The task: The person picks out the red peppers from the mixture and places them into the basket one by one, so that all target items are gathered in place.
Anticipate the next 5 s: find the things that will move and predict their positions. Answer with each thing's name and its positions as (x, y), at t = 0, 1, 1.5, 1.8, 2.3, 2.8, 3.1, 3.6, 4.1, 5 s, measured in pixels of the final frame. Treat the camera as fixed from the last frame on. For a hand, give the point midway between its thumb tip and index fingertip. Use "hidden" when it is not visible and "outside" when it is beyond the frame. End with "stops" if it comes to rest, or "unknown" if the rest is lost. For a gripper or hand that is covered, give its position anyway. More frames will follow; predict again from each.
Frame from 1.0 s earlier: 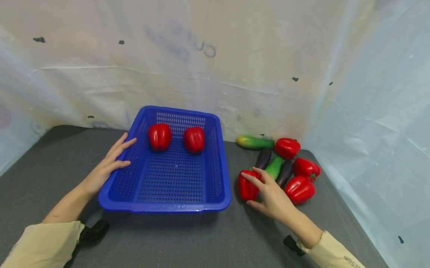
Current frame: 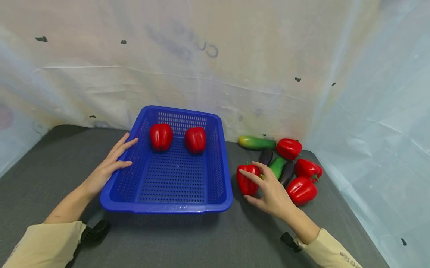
red bell pepper: (248, 179) (253, 164) (252, 161) (249, 156) (242, 147) (233, 139) (223, 135) (208, 127) (191, 126) (169, 135)
right hand: (240, 185) (245, 171) (244, 167) (241, 162) (234, 153) (224, 146) (213, 141) (198, 132) (180, 129) (158, 137)

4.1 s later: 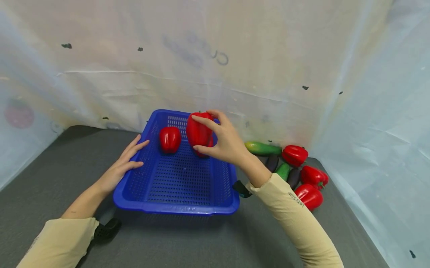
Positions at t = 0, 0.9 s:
red bell pepper: (200, 130) (178, 138)
right hand: (190, 132) (168, 140)

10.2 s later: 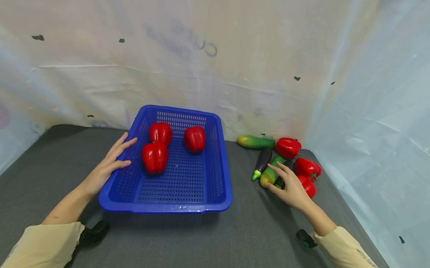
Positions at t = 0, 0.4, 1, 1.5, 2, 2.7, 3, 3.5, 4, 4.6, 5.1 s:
red bell pepper: (304, 188) (304, 188) (304, 188) (304, 188) (299, 189) (299, 189) (300, 184) (298, 180) (292, 176) (284, 171) (275, 167)
right hand: (264, 176) (273, 179) (283, 184) (289, 188) (292, 190) (291, 189) (293, 185) (291, 181) (285, 178) (276, 174) (268, 169)

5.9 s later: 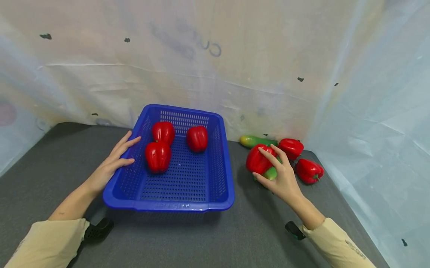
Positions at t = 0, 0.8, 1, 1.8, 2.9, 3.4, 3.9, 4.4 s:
red bell pepper: (261, 159) (247, 150) (244, 147) (228, 142) (210, 152) (204, 154) (201, 158) (199, 160)
right hand: (254, 162) (241, 154) (238, 152) (223, 148) (202, 155) (195, 156) (190, 160) (188, 164)

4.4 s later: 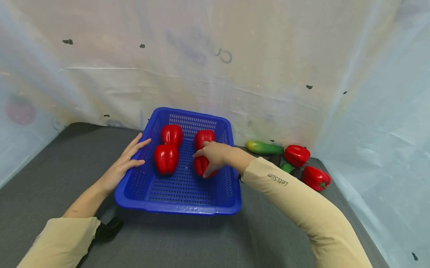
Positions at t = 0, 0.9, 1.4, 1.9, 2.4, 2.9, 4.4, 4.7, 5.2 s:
right hand: (195, 167) (203, 158) (211, 156) (219, 157) (230, 157) (243, 157) (277, 166) (283, 168) (296, 170)

